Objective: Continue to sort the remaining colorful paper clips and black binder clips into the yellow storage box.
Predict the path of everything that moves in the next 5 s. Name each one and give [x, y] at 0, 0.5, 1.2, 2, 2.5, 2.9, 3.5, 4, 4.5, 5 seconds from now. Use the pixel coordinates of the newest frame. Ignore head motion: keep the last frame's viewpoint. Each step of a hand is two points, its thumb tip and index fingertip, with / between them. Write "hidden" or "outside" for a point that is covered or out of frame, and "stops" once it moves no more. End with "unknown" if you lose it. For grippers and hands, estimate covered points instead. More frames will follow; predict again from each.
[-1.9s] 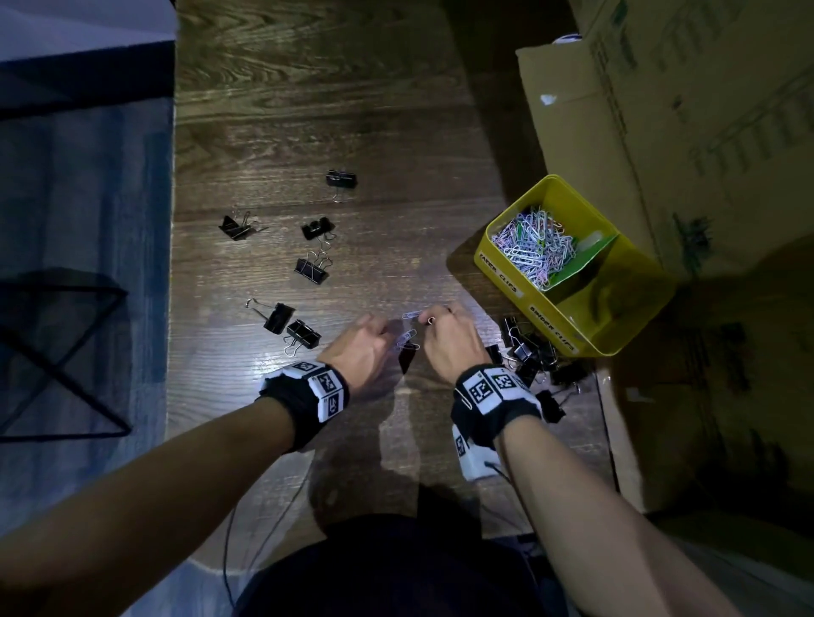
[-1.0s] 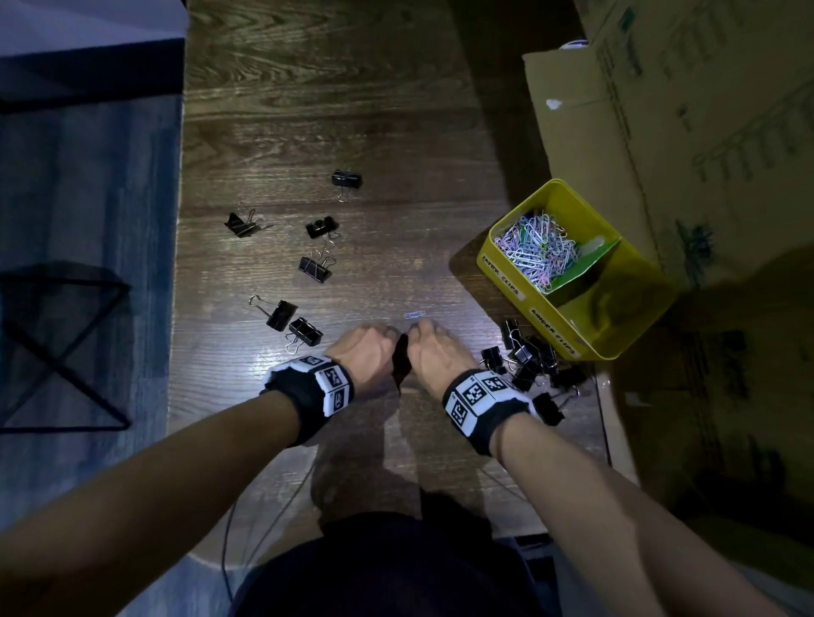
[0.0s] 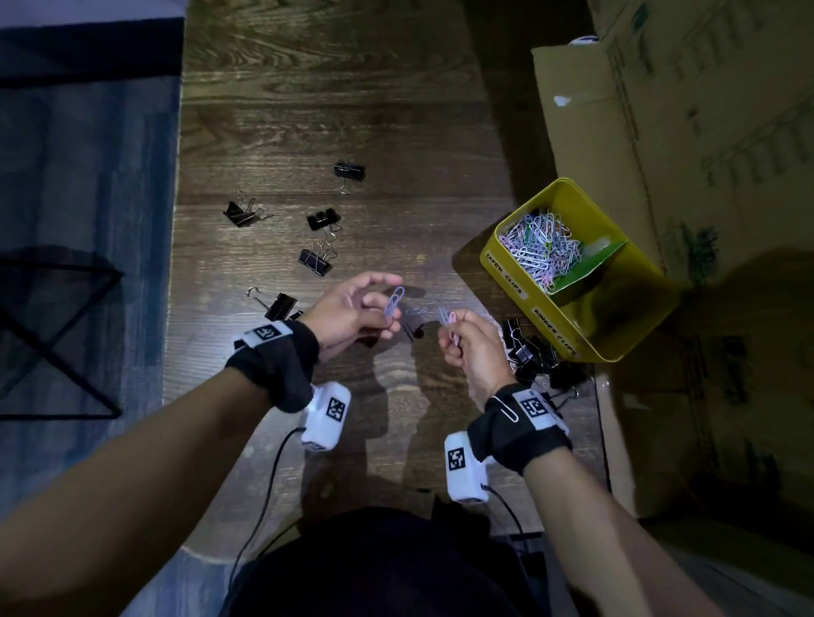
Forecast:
bunch of black binder clips: [525, 349] [525, 349] [530, 355] [535, 361] [445, 353] [403, 356] [366, 328] [366, 380] [381, 379] [480, 309]
bunch of black binder clips: [562, 378] [562, 378] [562, 378] [559, 399] [477, 380] [460, 368] [476, 367] [421, 325] [453, 341] [619, 285]
colorful paper clips: [394, 302] [459, 272] [550, 232] hidden hidden hidden hidden hidden hidden hidden
colorful paper clips: [448, 321] [456, 364] [560, 233] hidden hidden hidden hidden hidden hidden hidden
left hand: [388, 325]/[399, 290] [413, 309]/[410, 308] [558, 217]/[560, 220] [541, 411]/[549, 338] [443, 389]/[464, 340] [411, 382]/[418, 331] [381, 336]/[380, 325] [384, 409]/[362, 375] [380, 396]/[396, 367] [502, 334]/[504, 312]
right hand: [446, 328]/[443, 332] [453, 363]/[454, 371] [574, 221]/[558, 220] [542, 407]/[574, 366] [468, 397]/[488, 360] [442, 401]/[456, 362] [465, 355]/[462, 367] [407, 346]/[418, 313] [439, 349]/[453, 346] [616, 274]/[616, 278]

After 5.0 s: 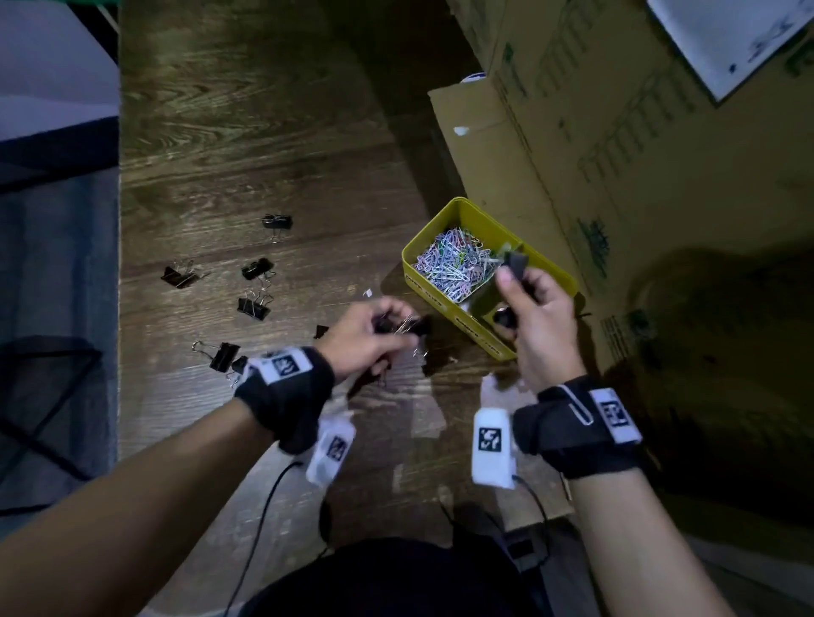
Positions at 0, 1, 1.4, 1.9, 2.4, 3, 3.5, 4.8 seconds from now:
black binder clip: [179, 276] [179, 276] [179, 276] [179, 276] [179, 276] [198, 271] [375, 266] hidden
black binder clip: [253, 308] [253, 308] [253, 308] [250, 310] [252, 319] [330, 256] [502, 292] hidden
black binder clip: [224, 356] [230, 358] [232, 358] [236, 349] [119, 259] hidden hidden hidden
black binder clip: [240, 365] [241, 365] [241, 364] [240, 348] [111, 260] hidden hidden hidden
bunch of black binder clips: [399, 326] [499, 310] [499, 310] hidden hidden hidden hidden hidden
bunch of black binder clips: [511, 282] [509, 305] [509, 305] hidden hidden hidden hidden hidden
black binder clip: [323, 333] [323, 333] hidden hidden hidden [305, 227] [490, 260] hidden
left hand: [414, 345]/[412, 324] [289, 342]/[278, 316] [267, 374]/[236, 342] [238, 362]/[233, 353] [130, 263]/[114, 252] [206, 273]/[202, 272] [399, 246]/[401, 247] [289, 254]/[292, 255]
right hand: [492, 274]/[497, 277] [354, 337]/[341, 314] [305, 360]/[304, 335] [250, 329]/[251, 311] [243, 324]/[245, 311] [300, 221]/[276, 226] [489, 246]/[465, 247] [330, 235]/[340, 200]

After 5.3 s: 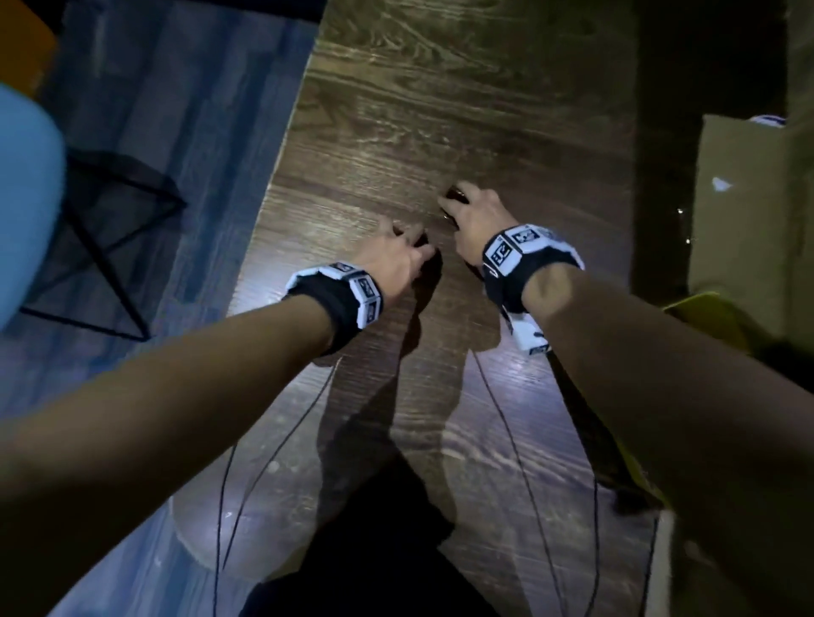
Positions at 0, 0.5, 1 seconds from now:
black binder clip: [455, 196] [487, 362] [769, 464]
black binder clip: [418, 239] [447, 350] [742, 435]
left hand: [418, 267]/[430, 242] [438, 363]/[459, 346] [759, 462]/[750, 430]
right hand: [466, 230]/[439, 194] [475, 368]/[471, 346] [753, 467]/[767, 433]

